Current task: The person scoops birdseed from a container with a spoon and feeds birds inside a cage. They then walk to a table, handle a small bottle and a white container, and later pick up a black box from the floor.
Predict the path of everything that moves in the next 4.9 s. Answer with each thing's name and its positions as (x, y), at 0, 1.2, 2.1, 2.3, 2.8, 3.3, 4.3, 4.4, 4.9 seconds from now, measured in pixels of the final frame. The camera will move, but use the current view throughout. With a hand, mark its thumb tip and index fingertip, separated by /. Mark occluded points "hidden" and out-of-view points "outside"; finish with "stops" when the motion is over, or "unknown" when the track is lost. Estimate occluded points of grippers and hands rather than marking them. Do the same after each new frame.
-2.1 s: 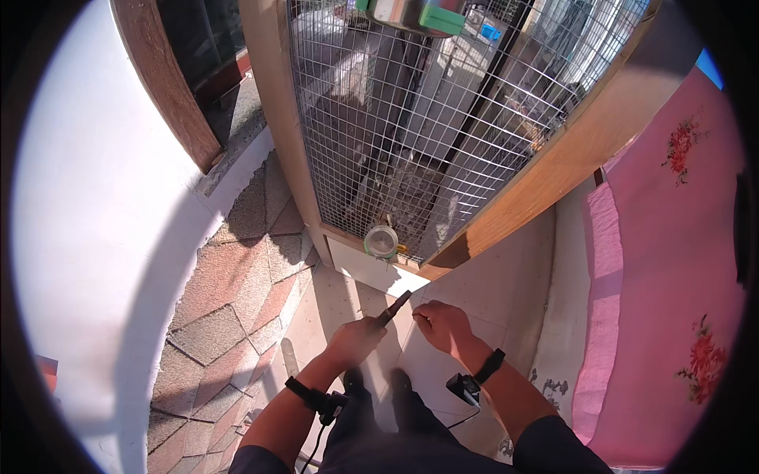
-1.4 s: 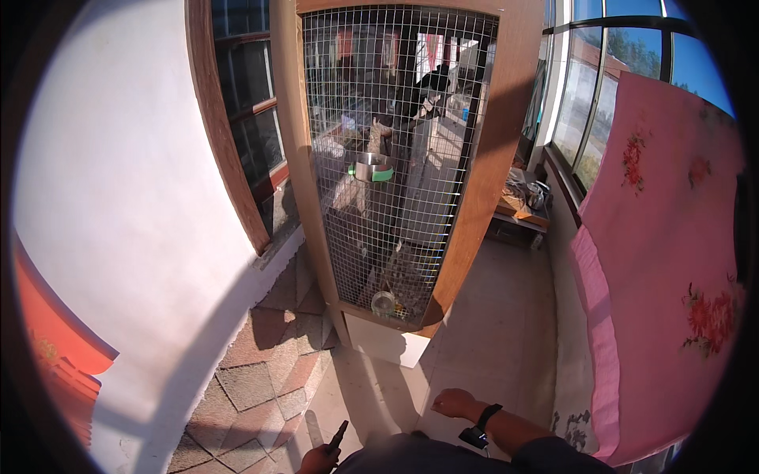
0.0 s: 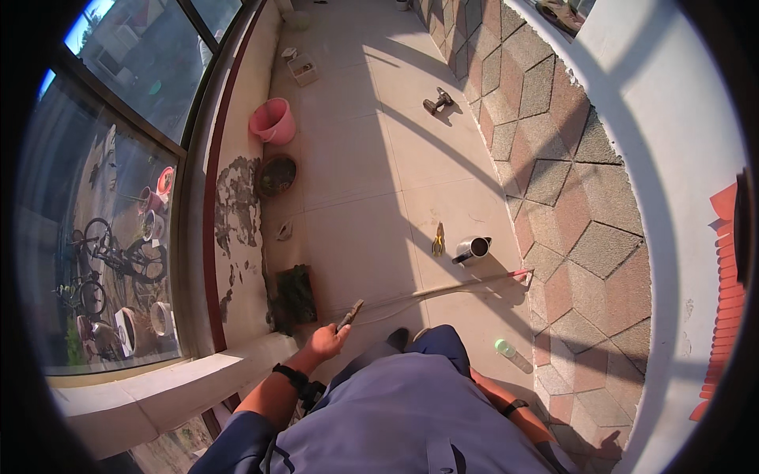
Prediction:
long metal pliers: (350, 315) (311, 55) (283, 20) (256, 10) hidden hidden hidden hidden hidden
clear plastic tub with bran: (304, 70) (304, 70) (304, 70) (304, 70) (304, 70) (304, 70) (298, 64) (294, 62) (287, 43)
left hand: (348, 327)/(339, 339) (316, 68)/(307, 83) (294, 32)/(291, 39) (264, 21)/(255, 25) (244, 34)/(236, 35) unknown
right hand: (459, 379)/(466, 364) (430, 49)/(438, 61) (318, 2)/(320, 6) (305, 10)/(307, 16) (305, 21)/(307, 26) (306, 41)/(307, 46) (307, 57)/(308, 61) (306, 55)/(306, 60) (295, 38)/(292, 47)

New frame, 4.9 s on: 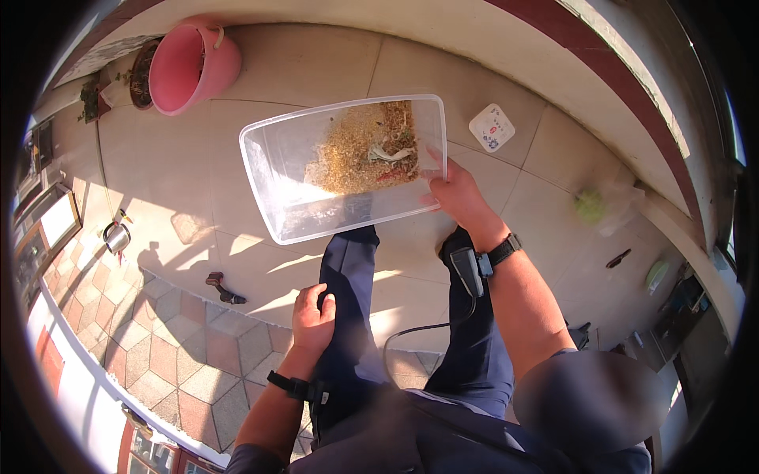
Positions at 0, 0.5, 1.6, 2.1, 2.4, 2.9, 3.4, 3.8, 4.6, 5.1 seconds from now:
clear plastic tub with bran: (350, 162) (386, 217) (354, 236) (336, 245) (325, 264) (319, 280) (314, 295) (314, 299) (335, 305) (354, 302)
left hand: (326, 299)/(319, 288) (291, 268)/(283, 238) (274, 303)/(258, 261) (236, 312)/(217, 261) (217, 328)/(194, 278) (208, 345)/(178, 289) (200, 358)/(168, 303) (197, 361)/(165, 306) (203, 372)/(166, 314) (212, 379)/(171, 319)
right hand: (441, 185)/(435, 152) (490, 219)/(482, 173) (476, 246)/(472, 194) (486, 262)/(489, 199) (490, 277)/(496, 207) (496, 290)/(505, 215) (502, 298)/(510, 220) (504, 304)/(513, 227) (514, 310)/(521, 234) (521, 306)/(526, 233)

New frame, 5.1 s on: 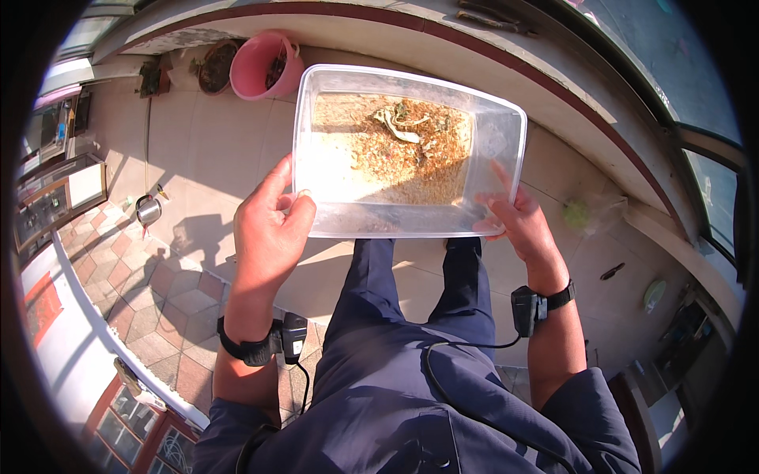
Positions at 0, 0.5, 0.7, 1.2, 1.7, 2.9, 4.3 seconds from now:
clear plastic tub with bran: (403, 152) (291, 139) (289, 163) (275, 182) (403, 187) (422, 193) (517, 155)
left hand: (304, 200)/(298, 155) (283, 213)/(274, 165) (281, 215)/(273, 165) (276, 215)/(269, 164) (268, 211)/(259, 161) (261, 194)/(255, 147) (296, 272)/(293, 253)
right hand: (494, 203)/(496, 169) (484, 210)/(486, 172) (485, 213)/(488, 175) (484, 215)/(490, 178) (483, 218)/(490, 179) (482, 227)/(490, 183) (511, 211)/(524, 196)

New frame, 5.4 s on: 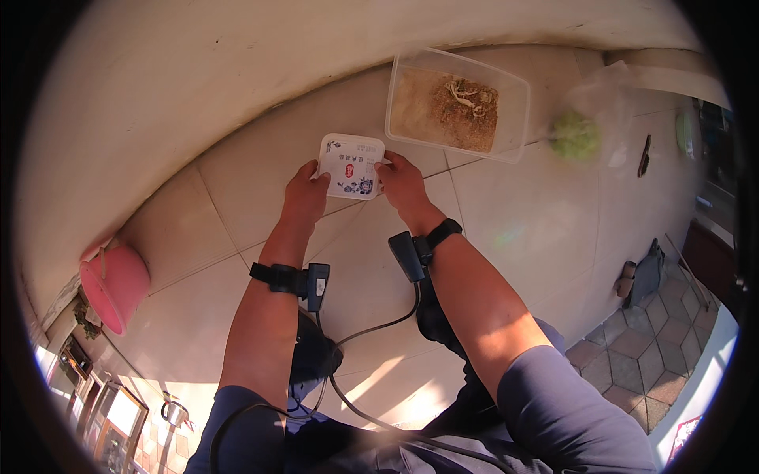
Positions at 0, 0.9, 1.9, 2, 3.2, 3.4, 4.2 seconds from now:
white square birdseed container: (351, 168) (331, 169) (321, 164) (320, 164) (310, 163) (322, 162) (341, 228)
white lid with blue print: (351, 166) (329, 166) (315, 159) (314, 159) (264, 161) (239, 189) hidden
small white plastic spoon: hidden hidden hidden hidden (332, 154) (341, 152) (313, 241)
left hand: (327, 173)/(316, 163) (300, 181)/(295, 175) (367, 190)/(357, 154) (366, 189)/(357, 156) (272, 180)/(251, 171) (206, 210)/(207, 207) (215, 334)/(190, 329)
right hand: (375, 167)/(384, 154) (358, 131)/(337, 141) (367, 121)/(320, 140) (365, 122)/(318, 144) (371, 127)/(326, 143) (378, 123)/(330, 140) (331, 168)/(276, 222)

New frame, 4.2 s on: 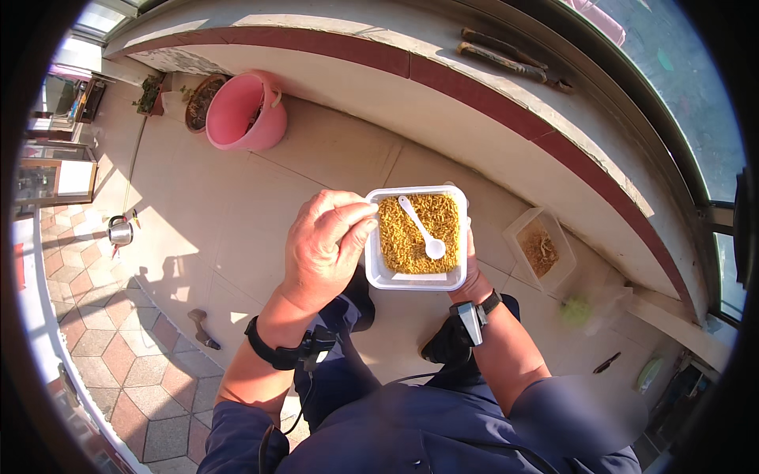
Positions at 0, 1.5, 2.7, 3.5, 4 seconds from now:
white square birdseed container: (416, 238) (54, 201) (48, 157) (48, 161) (44, 166)
small white plastic spoon: (423, 231) (32, 201) (36, 157) (41, 158) (34, 175)
left hand: (367, 223)/(366, 210) (33, 217)/(32, 208) (36, 161)/(36, 164) (39, 163)/(41, 162) (32, 180)/(34, 179)
right hand: (465, 212)/(412, 205) (52, 172)/(55, 199) (49, 141)/(48, 155) (49, 148)/(48, 160) (45, 157)/(43, 167)

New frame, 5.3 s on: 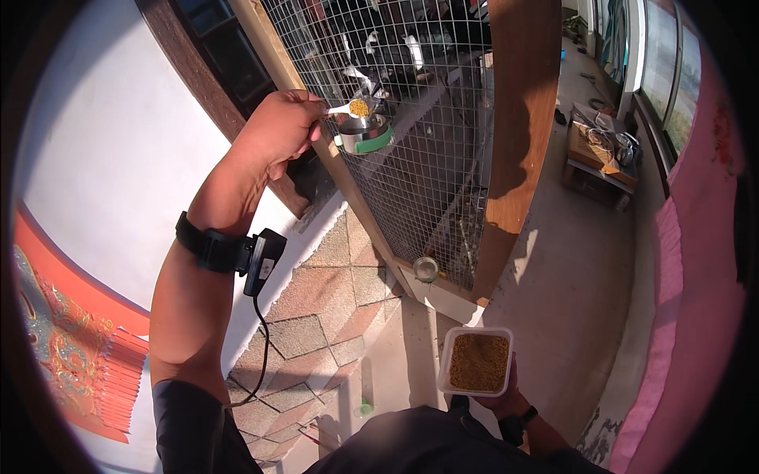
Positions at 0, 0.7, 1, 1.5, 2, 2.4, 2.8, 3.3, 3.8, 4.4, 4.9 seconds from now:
white square birdseed container: (477, 361) (476, 347) (457, 340) (445, 341) (446, 340) (448, 340) (456, 345) (460, 347) (458, 350) (446, 364) (432, 397)
small white plastic spoon: (346, 109) (323, 174) (448, 334) (442, 344) (425, 326) (351, 235) (321, 118) (349, 116) (280, 208) (353, 388) (353, 398)
left hand: (319, 107)/(329, 118) (295, 193)/(308, 192) (424, 349)/(425, 335) (430, 350)/(426, 344) (396, 339)/(407, 330) (319, 237)/(327, 244) (288, 117)/(300, 129) (322, 134)/(326, 123) (267, 227)/(269, 226) (343, 394)/(345, 394) (342, 403)/(344, 403)
right hand: (513, 352)/(473, 343) (510, 333)/(473, 329) (498, 323)/(452, 318) (485, 327)/(445, 323) unknown

